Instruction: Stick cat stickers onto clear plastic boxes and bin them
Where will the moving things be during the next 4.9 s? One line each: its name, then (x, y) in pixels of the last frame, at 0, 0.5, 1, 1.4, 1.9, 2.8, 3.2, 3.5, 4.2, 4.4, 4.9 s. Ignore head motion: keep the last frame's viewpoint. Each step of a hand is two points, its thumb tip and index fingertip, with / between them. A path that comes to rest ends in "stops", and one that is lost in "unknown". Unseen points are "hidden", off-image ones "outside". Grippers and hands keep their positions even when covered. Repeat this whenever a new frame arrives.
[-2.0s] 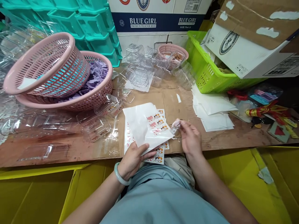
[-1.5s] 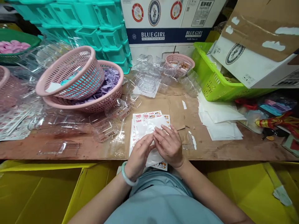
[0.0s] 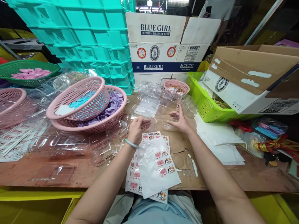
white backing sheet with a few cat stickers: (156, 167) (156, 167) (156, 167) (156, 167) (156, 167) (156, 167) (156, 167) (156, 167) (156, 167) (153, 168) (147, 151)
clear plastic box: (153, 124) (154, 133) (154, 151) (153, 154) (152, 155) (152, 154) (152, 154) (148, 157) (119, 154) stops
cat sticker: (178, 111) (171, 121) (161, 148) (155, 156) (154, 157) (155, 156) (154, 156) (150, 159) hidden hidden hidden
left hand: (145, 116)/(144, 121) (146, 130)/(146, 130) (143, 149)/(148, 146) (145, 152)/(148, 148) (144, 152)/(149, 147) (149, 158)/(149, 149) (150, 157)/(148, 148) (144, 161)/(144, 152) (131, 172)/(131, 174) (146, 190)/(144, 218) (153, 169)/(153, 158)
right hand: (166, 121)/(179, 103) (158, 144)/(170, 117) (161, 147)/(161, 148) (153, 156)/(155, 163) (150, 156)/(155, 165) (151, 156)/(155, 164) (166, 149)/(170, 150) (156, 151)/(153, 149) (167, 196)/(159, 177) (177, 186)/(167, 178) (156, 177)/(155, 164)

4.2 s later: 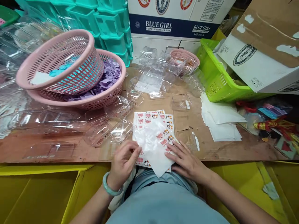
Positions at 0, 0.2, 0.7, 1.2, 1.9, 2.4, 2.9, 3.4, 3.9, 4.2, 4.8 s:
white backing sheet with a few cat stickers: (156, 146) (161, 144) (154, 129) (155, 129) (155, 129) (158, 135) (160, 130) (160, 145) stops
clear plastic box: (181, 103) (181, 103) (181, 103) (181, 103) (181, 103) (181, 103) (181, 103) (180, 103) (168, 119) (158, 125) (157, 132)
cat sticker: hidden (172, 145) hidden hidden (170, 140) (185, 134) (190, 128) (196, 121) (186, 115) (169, 122) (161, 132)
left hand: (139, 148)/(138, 149) (158, 165)/(155, 186) (162, 145)/(159, 135) (164, 148)/(166, 150) (164, 152)/(165, 151) (163, 154)/(170, 156) (165, 136)/(171, 135) (180, 106)/(176, 104) (168, 112)/(168, 103) (154, 129)/(153, 118) (154, 140)/(153, 124)
right hand: (173, 166)/(165, 151) (183, 159)/(174, 153) (165, 152)/(164, 140) (165, 146)/(162, 141) (170, 145)/(168, 139) (193, 128)/(190, 128) (167, 145)/(165, 138) (197, 118)/(194, 118) (194, 111)/(191, 110) (172, 123)/(171, 123) (159, 130)/(162, 135)

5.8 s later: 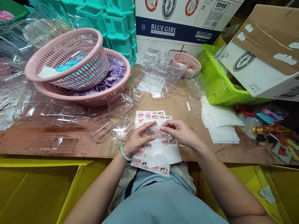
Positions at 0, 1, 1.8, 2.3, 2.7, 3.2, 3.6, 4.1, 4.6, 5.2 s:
white backing sheet with a few cat stickers: (161, 147) (161, 147) (161, 147) (161, 147) (158, 146) (153, 137) (157, 142) (155, 136) (155, 138) (153, 136)
clear plastic box: (158, 94) (158, 94) (158, 95) (192, 113) (196, 115) stops
cat sticker: hidden hidden (169, 136) (169, 136) (175, 145) (174, 143) (174, 141) (173, 138) (174, 138) (170, 137)
cat sticker: hidden hidden (166, 129) (166, 129) (172, 139) (171, 136) (171, 133) (170, 130) (171, 131) (166, 130)
left hand: (155, 138)/(155, 122) (158, 135)/(156, 126) (149, 123)/(151, 113) (153, 137)/(155, 134) (155, 157)/(151, 168) (159, 148)/(161, 145) (164, 149)/(164, 145) (163, 144)/(164, 138) stops
right hand: (160, 128)/(163, 133) (170, 130)/(179, 120) (154, 100)/(154, 96) (187, 125)/(186, 115) (182, 162)/(173, 157) (164, 151)/(165, 140) (169, 143)/(167, 142) (175, 139)/(174, 138) (175, 140)/(172, 139) (173, 136)/(171, 136)

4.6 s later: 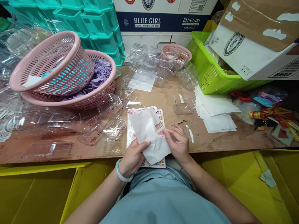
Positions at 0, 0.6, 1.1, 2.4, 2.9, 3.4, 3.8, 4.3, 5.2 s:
white backing sheet with a few cat stickers: (150, 134) (148, 133) (149, 134) (162, 140) stops
clear plastic box: (184, 106) (184, 106) (184, 106) (190, 103) (175, 111) (151, 122) (149, 125) stops
cat sticker: (162, 132) (159, 131) (159, 132) (216, 109) (199, 105) (165, 105) (156, 124) (153, 126) (151, 126)
cat sticker: (159, 125) (155, 125) hidden hidden hidden (166, 124) stops
left hand: (152, 140)/(154, 133) (152, 139)/(153, 132) (152, 141)/(153, 130) (197, 110)/(201, 103) (176, 107)/(168, 101) (143, 122)/(143, 117) (143, 128)/(143, 119) stops
right hand: (165, 134)/(161, 133) (163, 130)/(162, 130) (162, 137)/(158, 135) (209, 110)/(209, 109) (181, 112)/(198, 99) (161, 126)/(164, 108) (152, 124)/(156, 132) (149, 126)/(154, 134) (147, 126)/(154, 133)

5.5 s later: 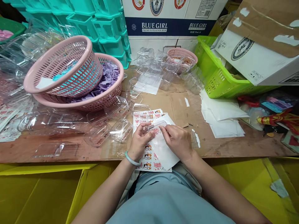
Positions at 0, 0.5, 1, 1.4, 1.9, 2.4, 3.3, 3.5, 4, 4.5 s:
white backing sheet with a few cat stickers: (164, 146) (164, 146) (164, 146) (164, 146) (164, 146) (167, 137) (162, 136) (164, 136) (163, 137) (166, 138)
clear plastic box: (156, 128) (154, 130) (108, 119) hidden hidden hidden hidden hidden hidden hidden
clear plastic box: hidden (134, 96) (134, 96) (137, 90) (174, 108) (177, 106) stops
cat sticker: (174, 129) (174, 129) (174, 129) (174, 129) (174, 129) (179, 128) hidden hidden hidden (182, 124)
left hand: (155, 131)/(151, 125) (153, 137)/(150, 128) (107, 126)/(101, 114) (116, 119)/(101, 104) (152, 135)/(148, 119) (156, 127)/(157, 124) (166, 131)/(167, 127) (168, 130)/(169, 125) (166, 128)/(167, 125) (168, 131)/(167, 125)
right hand: (161, 128)/(166, 137) (159, 130)/(160, 120) (122, 119)/(118, 112) (144, 88)/(140, 84) (176, 112)/(173, 111) (177, 133)/(182, 119) (176, 132)/(173, 126) (173, 135)/(174, 126) (174, 135)/(174, 126) (185, 124)/(180, 122)

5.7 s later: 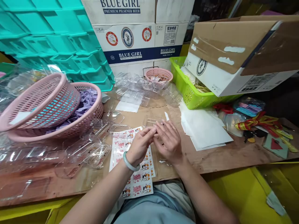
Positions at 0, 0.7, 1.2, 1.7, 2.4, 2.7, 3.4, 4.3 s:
clear plastic box: (153, 123) (154, 126) (136, 147) (132, 150) (131, 151) (131, 151) (136, 155) (81, 144)
cat sticker: hidden (171, 116) (153, 124) (140, 151) (137, 153) (136, 153) (142, 152) (85, 144)
left hand: (155, 128)/(160, 128) (149, 119)/(150, 119) (127, 143)/(131, 135) (124, 148)/(129, 144) (123, 149)/(129, 145) (122, 149)/(129, 145) (131, 155)/(130, 147) (71, 164)/(58, 151)
right hand: (155, 137)/(154, 126) (160, 121)/(171, 113) (143, 146)/(152, 124) (134, 151)/(138, 152) (130, 154)/(136, 154) (129, 154)/(135, 154) (148, 148)/(155, 151) (81, 153)/(92, 139)

